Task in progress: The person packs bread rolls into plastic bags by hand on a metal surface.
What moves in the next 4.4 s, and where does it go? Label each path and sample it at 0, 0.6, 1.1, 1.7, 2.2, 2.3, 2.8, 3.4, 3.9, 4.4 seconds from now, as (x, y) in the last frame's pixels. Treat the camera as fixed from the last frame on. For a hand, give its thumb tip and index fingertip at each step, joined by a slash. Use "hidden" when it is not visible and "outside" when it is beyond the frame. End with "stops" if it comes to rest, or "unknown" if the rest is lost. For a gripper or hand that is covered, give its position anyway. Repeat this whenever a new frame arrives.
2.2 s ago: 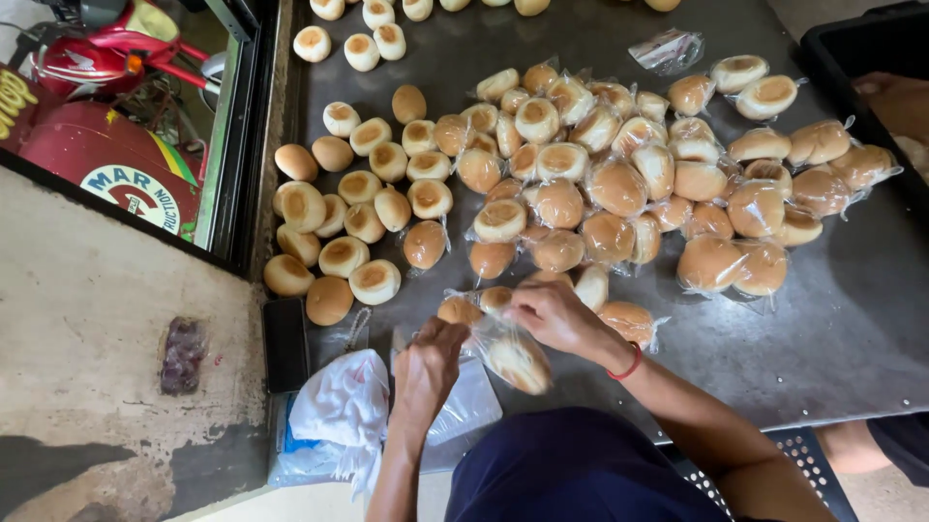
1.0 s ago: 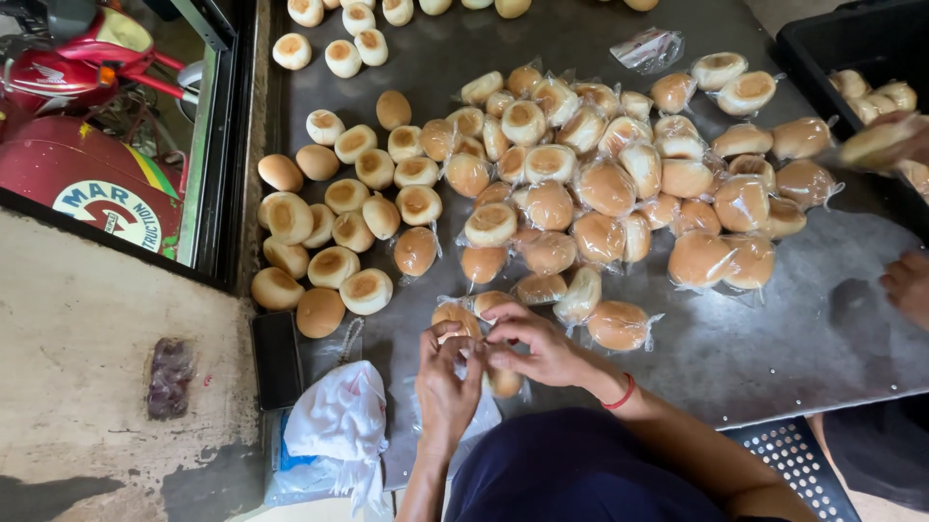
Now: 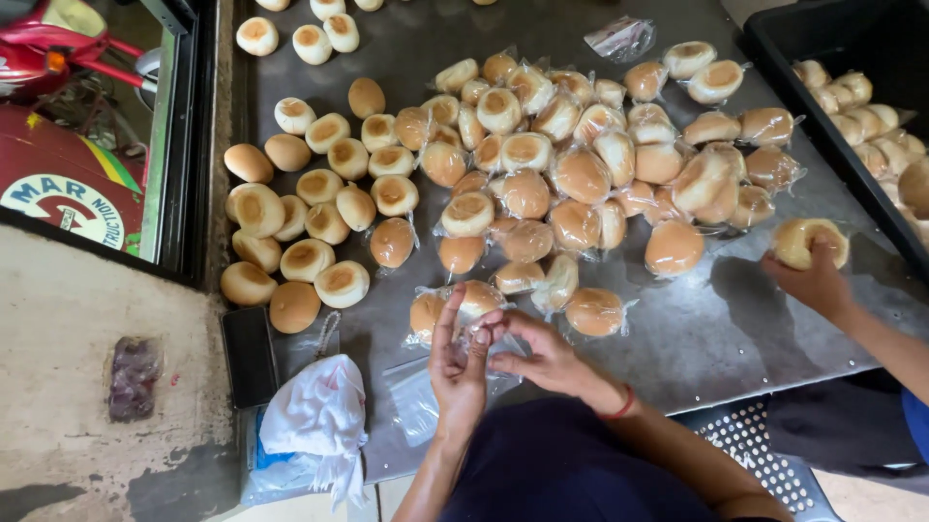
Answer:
round bread roll: (306, 260) (306, 260) (306, 260) (306, 260) (306, 260) (306, 260) (401, 293) (469, 322) (458, 346) (470, 362)
clear plastic bag: (486, 355) (497, 339) (484, 338) (454, 327) (367, 405) (363, 413) (411, 389) (459, 365) (464, 358) (468, 351)
left hand: (486, 332)/(458, 292) (482, 345)/(491, 345) (470, 357)/(469, 365) (471, 368)/(472, 371) (395, 401)/(367, 392) (382, 416)/(372, 413) (423, 406)/(426, 391) (470, 374)/(435, 331) (430, 373)/(421, 342) (458, 381)/(438, 337)
right hand: (489, 362)/(483, 329) (515, 328)/(537, 329) (503, 333)/(525, 330) (484, 376)/(487, 352) (392, 313)/(388, 287) (363, 316)/(342, 280) (408, 306)/(400, 272) (472, 322)/(460, 298) (456, 377)/(453, 308) (475, 381)/(455, 337)

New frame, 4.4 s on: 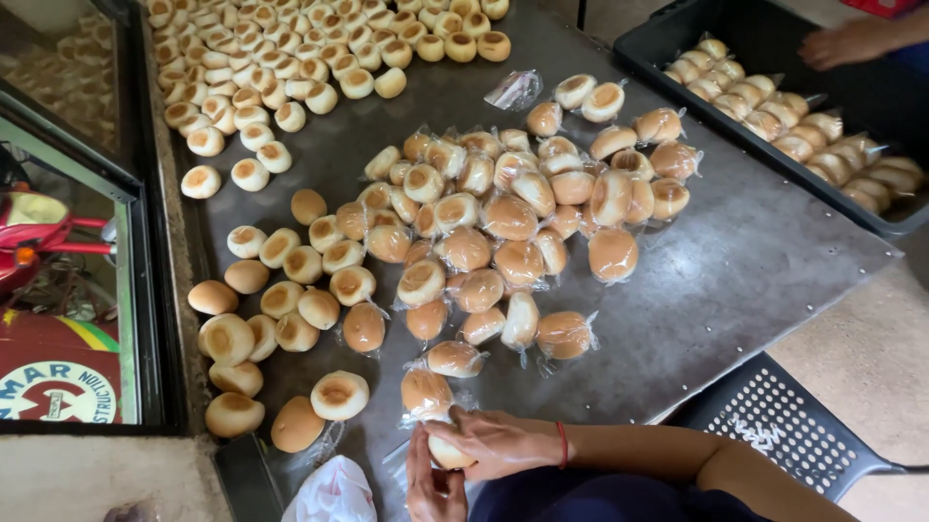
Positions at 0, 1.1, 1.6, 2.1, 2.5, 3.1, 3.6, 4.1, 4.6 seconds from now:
round bread roll: (451, 447) (473, 456) (423, 388) (490, 449) (460, 429) (446, 445) (496, 239) hidden hidden
clear plastic bag: (440, 438) (462, 445) (423, 395) (485, 447) (453, 425) (445, 442) (496, 239) hidden hidden
clear plastic bag: hidden hidden hidden hidden hidden hidden (434, 476) (432, 479) (445, 411)
left hand: (452, 469)/(418, 430) (406, 442)/(406, 435) (415, 425)/(412, 429) (469, 447)/(461, 439) (442, 412)/(433, 410) (420, 432)/(422, 432) (406, 470)/(388, 467) (402, 477)/(369, 470) (423, 392)/(422, 380)
right hand: (461, 464)/(427, 426) (453, 433)/(458, 433) (451, 427)/(457, 421) (468, 427)/(463, 424) (460, 399)/(449, 398) (471, 403)/(466, 402) (465, 372)/(457, 349) (447, 375)/(415, 357) (448, 363)/(426, 341)

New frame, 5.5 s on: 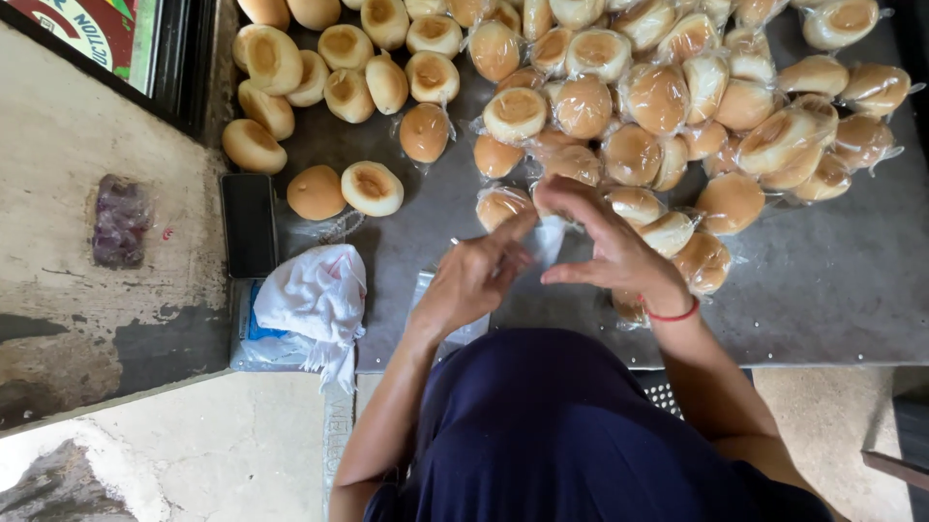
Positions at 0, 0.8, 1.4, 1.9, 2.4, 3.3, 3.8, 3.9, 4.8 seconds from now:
clear plastic bag: (543, 242) (511, 227) (526, 315) (488, 310) (483, 323) (466, 259) outside outside hidden
pile of bagged bread rolls: (658, 99) (658, 99) (658, 99) (658, 99) (658, 99) (658, 99) (658, 99) (658, 99) (669, 178)
left hand: (512, 260)/(517, 206) (467, 260)/(470, 240) (534, 303)/(542, 299) (448, 235)/(467, 224) (452, 225)/(470, 225) (425, 233)/(433, 231) outside outside (627, 52)/(635, 71)
right hand: (546, 269)/(549, 194) (534, 261)/(528, 258) (521, 251)/(520, 255) (469, 249)/(481, 253) (458, 260)/(458, 248) (478, 198)/(484, 196) outside outside (671, 49)/(659, 34)

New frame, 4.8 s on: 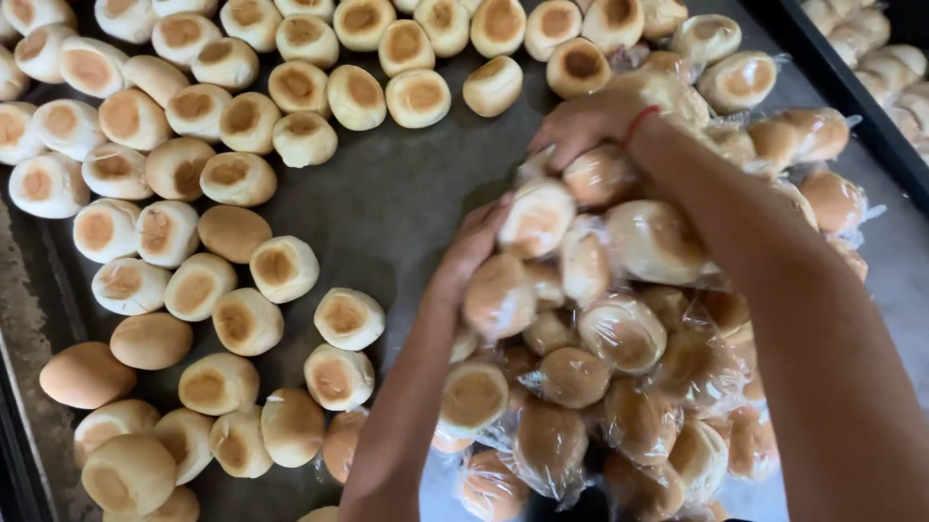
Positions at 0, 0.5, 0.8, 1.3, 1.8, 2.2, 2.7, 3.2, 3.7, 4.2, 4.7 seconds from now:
clear plastic bag: hidden hidden (426, 358) (416, 486) (517, 453) (516, 405) (513, 324) (510, 209) (336, 404) (297, 414) (316, 383)
pile of bagged bread rolls: (624, 283) (706, 340) (752, 345) (653, 487) stops
left hand: (513, 201)/(531, 206) (763, 256)/(742, 186) (389, 364)/(389, 335) (393, 501)/(378, 483) (538, 477)/(518, 452) (711, 405)/(691, 389) outside (531, 211)/(533, 204) (358, 404)/(362, 390) (332, 414)/(322, 408) (375, 409)/(376, 396)
right hand: (557, 175)/(535, 155) (843, 142)/(858, 103) (908, 177)/outside (846, 383)/(866, 371) (769, 412)/(838, 400) (767, 405)/(862, 392) outside (804, 399)/(871, 355) (632, 499)/(629, 446) (456, 489)/(440, 467) (645, 491)/(670, 427)

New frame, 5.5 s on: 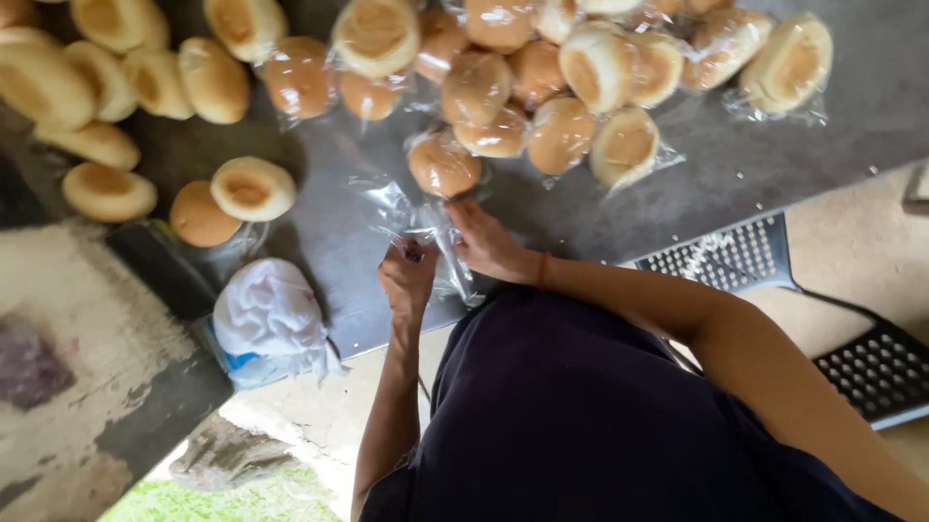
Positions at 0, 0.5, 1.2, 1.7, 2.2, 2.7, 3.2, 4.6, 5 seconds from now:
round bread roll with browned base: (253, 188) (253, 188) (253, 188) (253, 188) (260, 138) (379, 244) (441, 244) (414, 228) (437, 282)
clear plastic bag: (414, 232) (266, 262) (304, 292) (288, 384) (234, 355) (312, 287) (393, 297) (417, 245) (435, 283)
stack of clear plastic bags: (447, 254) (330, 258) (305, 275) stops
left hand: (432, 244)/(419, 244) (265, 277)/(223, 263) (302, 318)/(288, 304) (288, 378)/(264, 373) (240, 367)/(199, 357) (376, 295)/(345, 251) (402, 290)/(389, 239) (416, 301)/(411, 240) (393, 309)/(374, 276)
right hand: (459, 237)/(447, 205) (395, 202)/(382, 189) (535, 201)/(522, 196) (400, 307)/(390, 291) (264, 194)/(257, 140) (397, 290)/(371, 235) (455, 304)/(457, 217) (448, 282)/(429, 245) (473, 304)/(479, 290)

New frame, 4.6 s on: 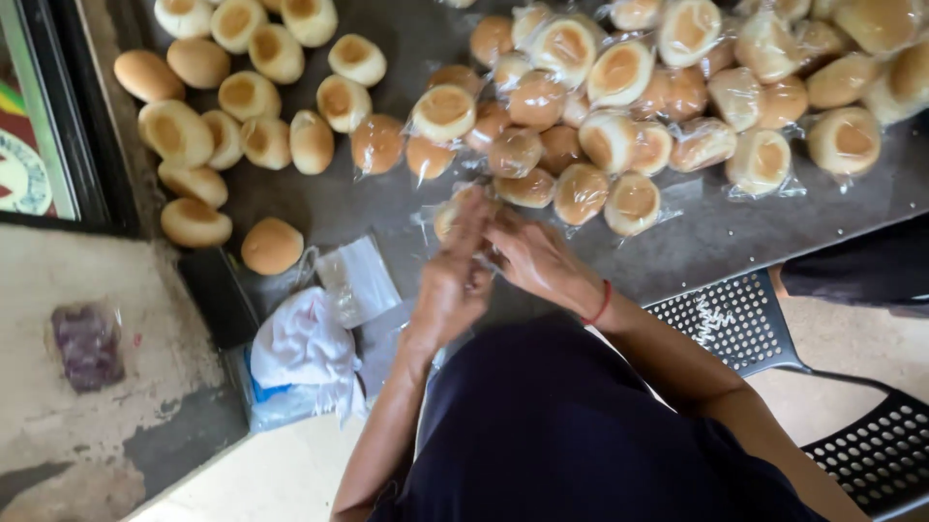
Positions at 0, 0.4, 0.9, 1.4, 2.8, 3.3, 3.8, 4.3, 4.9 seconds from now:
round bread roll with browned base: (459, 220) (478, 258) (518, 297) (511, 299) (518, 220) (707, 41) stops
clear plastic bag: (462, 229) (477, 256) (514, 296) (510, 295) (524, 220) (707, 41) stops
clear plastic bag: (446, 327) (446, 327) (446, 327) (446, 327) (502, 290) (524, 273) (533, 242) (469, 237) (498, 239)
left hand: (460, 267)/(464, 202) (444, 264)/(432, 235) (457, 262)/(459, 259) (486, 278)/(487, 278) (451, 222)/(450, 216) (473, 229)/(465, 208) (455, 226)/(458, 217) (442, 218)/(441, 221) (465, 255)/(467, 248)
right hand: (486, 258)/(473, 220) (508, 262)/(513, 253) (522, 248)/(516, 248) (489, 257)/(483, 254) (576, 197)/(577, 197) (511, 256)/(504, 250) (538, 226)/(539, 222) (586, 180)/(587, 158) (496, 229)/(492, 223)

